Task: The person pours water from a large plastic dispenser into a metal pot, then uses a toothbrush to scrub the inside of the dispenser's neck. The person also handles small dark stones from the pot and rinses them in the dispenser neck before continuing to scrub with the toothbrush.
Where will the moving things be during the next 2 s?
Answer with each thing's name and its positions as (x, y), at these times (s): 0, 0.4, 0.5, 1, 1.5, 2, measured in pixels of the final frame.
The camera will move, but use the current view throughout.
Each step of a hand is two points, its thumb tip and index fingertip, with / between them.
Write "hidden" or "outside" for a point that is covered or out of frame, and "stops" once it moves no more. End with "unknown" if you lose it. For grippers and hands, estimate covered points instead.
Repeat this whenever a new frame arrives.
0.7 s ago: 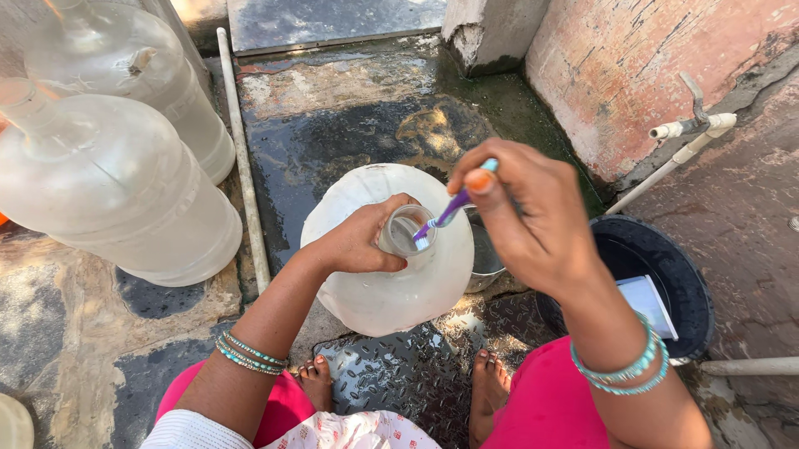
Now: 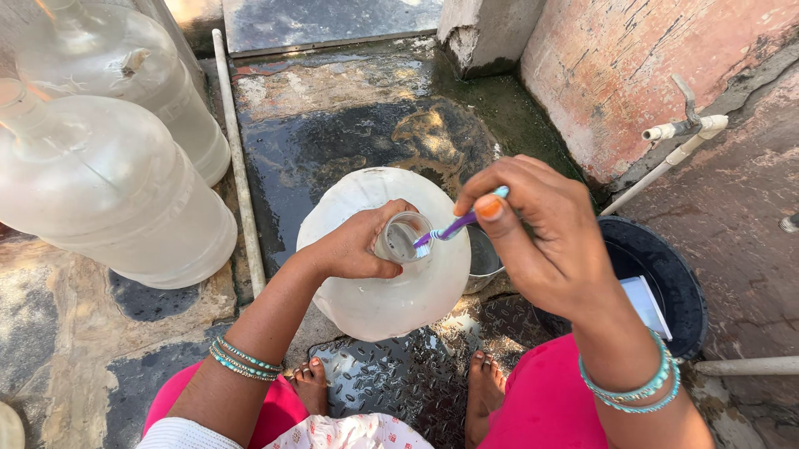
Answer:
purple toothbrush: (459, 222) (421, 221) (446, 216) (408, 236) (419, 240) (428, 226)
left hand: (395, 274)/(419, 223) (395, 275)/(417, 221) (394, 275)/(418, 225) (401, 283)/(419, 227) (412, 292)/(426, 230) (408, 285)/(428, 222)
right hand: (471, 197)/(465, 205) (428, 196)/(428, 205) (457, 194)/(451, 203) (403, 244)/(410, 235) (408, 209)/(420, 226) (442, 193)/(430, 211)

